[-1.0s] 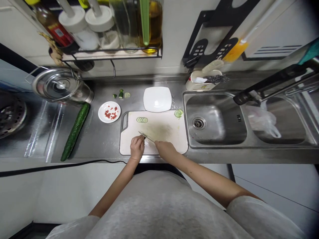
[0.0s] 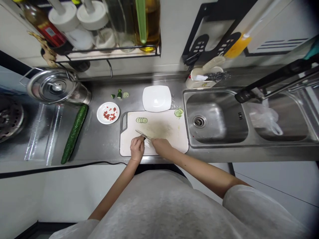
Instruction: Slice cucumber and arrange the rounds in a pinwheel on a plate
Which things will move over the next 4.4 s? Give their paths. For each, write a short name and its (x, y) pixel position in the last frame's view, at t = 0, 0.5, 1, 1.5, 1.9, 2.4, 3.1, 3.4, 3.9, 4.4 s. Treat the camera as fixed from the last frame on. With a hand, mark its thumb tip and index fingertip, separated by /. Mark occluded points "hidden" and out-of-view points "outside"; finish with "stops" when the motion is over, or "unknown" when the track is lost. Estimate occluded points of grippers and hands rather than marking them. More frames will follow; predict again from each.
kitchen knife with black handle: (150, 139) (148, 137) (149, 138) (161, 136) (174, 139) (169, 144) (171, 139) (169, 138) (157, 140) (154, 142)
thin cucumber round: hidden hidden hidden hidden (156, 139) (151, 128) (142, 121) (138, 120) stops
left hand: (142, 140)/(145, 138) (142, 140)/(145, 138) (142, 140)/(145, 137) (130, 137)/(129, 132) (152, 137)/(152, 134) (150, 129)/(150, 129) (142, 120)/(143, 120) (139, 136)/(140, 135) (143, 139)/(145, 136) (144, 139)/(145, 137)
right hand: (157, 144)/(154, 144) (155, 142)/(152, 142) (155, 143)/(152, 142) (167, 138)/(164, 137) (171, 141)/(165, 136) (176, 144)/(171, 140) (176, 144)/(174, 139) (171, 143)/(170, 143) (162, 146)/(161, 144) (160, 149)/(159, 148)

